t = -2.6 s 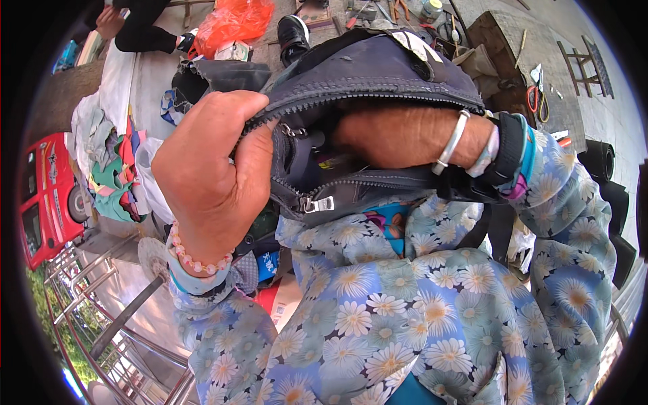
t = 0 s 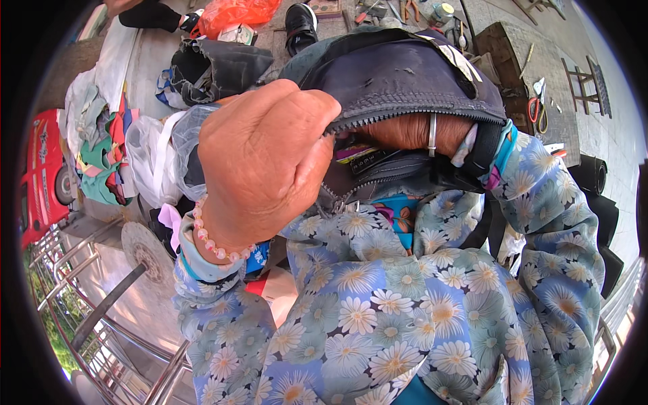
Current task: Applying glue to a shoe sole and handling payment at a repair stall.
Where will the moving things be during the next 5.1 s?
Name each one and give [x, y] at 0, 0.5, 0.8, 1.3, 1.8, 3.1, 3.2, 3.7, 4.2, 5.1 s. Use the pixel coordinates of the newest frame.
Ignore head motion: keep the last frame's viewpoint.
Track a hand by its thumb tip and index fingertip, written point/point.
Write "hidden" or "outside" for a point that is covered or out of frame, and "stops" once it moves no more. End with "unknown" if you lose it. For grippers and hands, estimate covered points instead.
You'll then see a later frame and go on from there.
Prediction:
dark zippered bag: [390, 101] [389, 108] [405, 107] [379, 94] [387, 81] [390, 67] [391, 70] [393, 70] [392, 72] [386, 71]
small stack of silver coins: hidden hidden hidden [381, 107] [430, 87] [375, 92] [378, 95] [369, 94] [370, 103] [370, 107]
left hand: [312, 124]/[332, 104] [313, 121]/[323, 105] [326, 124]/[345, 106] [287, 74]/[289, 59] [403, 192]/[432, 174] [367, 103]/[369, 96] [365, 102]/[364, 98] [360, 99]/[366, 94] [357, 108]/[359, 105] [354, 116]/[362, 110]

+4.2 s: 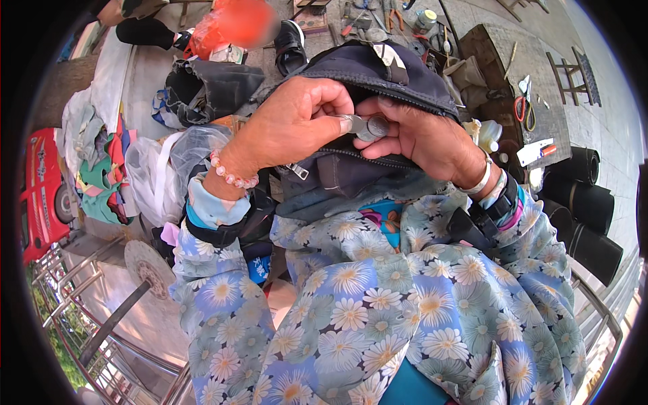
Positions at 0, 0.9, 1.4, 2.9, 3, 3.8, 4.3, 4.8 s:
dark zippered bag: [375, 89] [369, 88] [356, 119] [361, 117] [363, 113] [362, 106] [367, 119] [375, 132]
small stack of silver coins: [352, 124] [352, 128] [170, 48] [143, 65] [148, 59] [149, 24] [149, 24] hidden
silver coins: [376, 128] [381, 125] [387, 135] [399, 147] [398, 144] [396, 117] hidden hidden
left hand: [344, 125]/[347, 122] [342, 132]/[349, 126] [190, 66]/[195, 59] [147, 68]/[147, 68] [149, 63]/[149, 64] [192, 65]/[197, 59] [333, 256]/[339, 223] [306, 214]/[310, 190]
right hand: [381, 108]/[360, 108] [382, 129]/[361, 106] [389, 133]/[369, 120] [403, 140]/[384, 134] [405, 141]/[385, 135] [400, 121]/[382, 110] [460, 148]/[432, 123] [455, 103]/[434, 64]

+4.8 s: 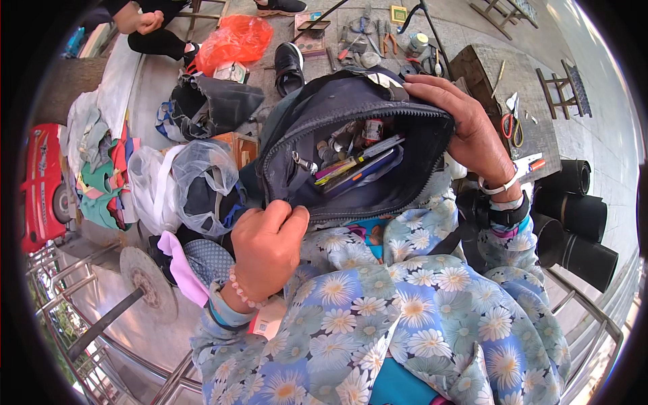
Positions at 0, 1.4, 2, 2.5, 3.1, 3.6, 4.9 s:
dark zippered bag: [354, 147] [346, 167] [319, 167] [299, 172] [323, 161] [329, 163] [168, 199]
left hand: [296, 224]/[299, 202] [319, 235]/[333, 215] [242, 192]/[233, 179] [296, 196]/[289, 181] [348, 223]/[320, 202] [263, 224]/[250, 207] [157, 221]/[162, 211]
right hand: [434, 121]/[412, 85] [447, 181]/[442, 136] [463, 123]/[454, 104] [326, 205]/[269, 189] [368, 201]/[341, 200] [477, 133]/[470, 123] [426, 144]/[422, 144]

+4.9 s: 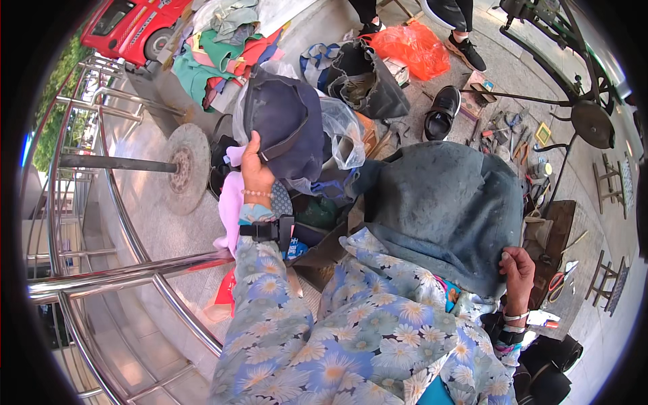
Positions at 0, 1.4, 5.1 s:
dark zippered bag: [286, 127] [313, 139] [313, 139]
left hand: [259, 134]/[269, 130] [332, 325]/[332, 329] unknown
right hand: [506, 254]/[503, 252] [450, 343]/[448, 336] unknown

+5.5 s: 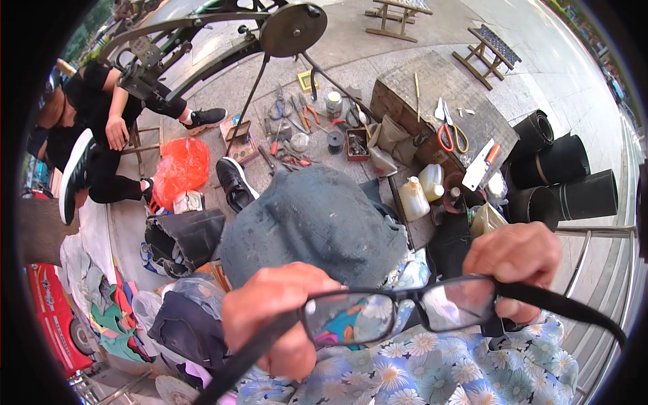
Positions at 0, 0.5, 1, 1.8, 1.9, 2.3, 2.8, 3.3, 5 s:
black-framed eyeglasses: [405, 309] [397, 156] [439, 107] [443, 102] stops
orange-handled knife: [483, 166] [483, 166] [483, 166] [483, 166] [483, 166] [482, 165] [489, 173] [508, 227] [505, 228]
left hand: [308, 315]/[304, 288] [292, 191]/[292, 185] [262, 192]/[263, 189] [259, 194]/[260, 191] [258, 194]/[259, 191] [253, 198]/[255, 195] [251, 194]/[251, 191] [250, 191]/[253, 188] unknown
right hand: [502, 320]/[505, 270] [429, 191]/[415, 198] [438, 137]/[436, 140] [473, 155]/[474, 151] [486, 169]/[488, 165] [486, 168]/[483, 159] [497, 182]/[495, 176] [496, 239]/[499, 243] [491, 230]/[498, 226]

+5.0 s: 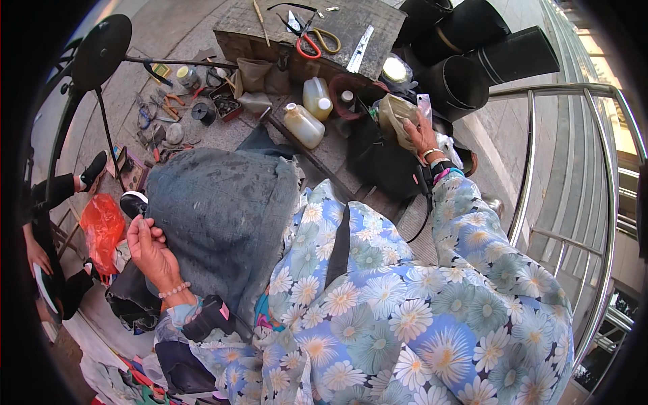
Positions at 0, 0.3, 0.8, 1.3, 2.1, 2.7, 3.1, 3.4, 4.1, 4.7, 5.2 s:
tan plastic bag: [397, 117] [387, 116] [390, 116] [389, 115] [387, 127] stops
right hand: [410, 120]/[418, 112] [387, 119]/[393, 124] [385, 131]/[392, 127] [387, 130]/[393, 129] [227, 60]/[217, 48] [150, 212]/[143, 211] [150, 212]/[143, 212] [149, 213]/[140, 209] [147, 210]/[141, 210] [146, 215]/[136, 212] [143, 208]/[134, 208]

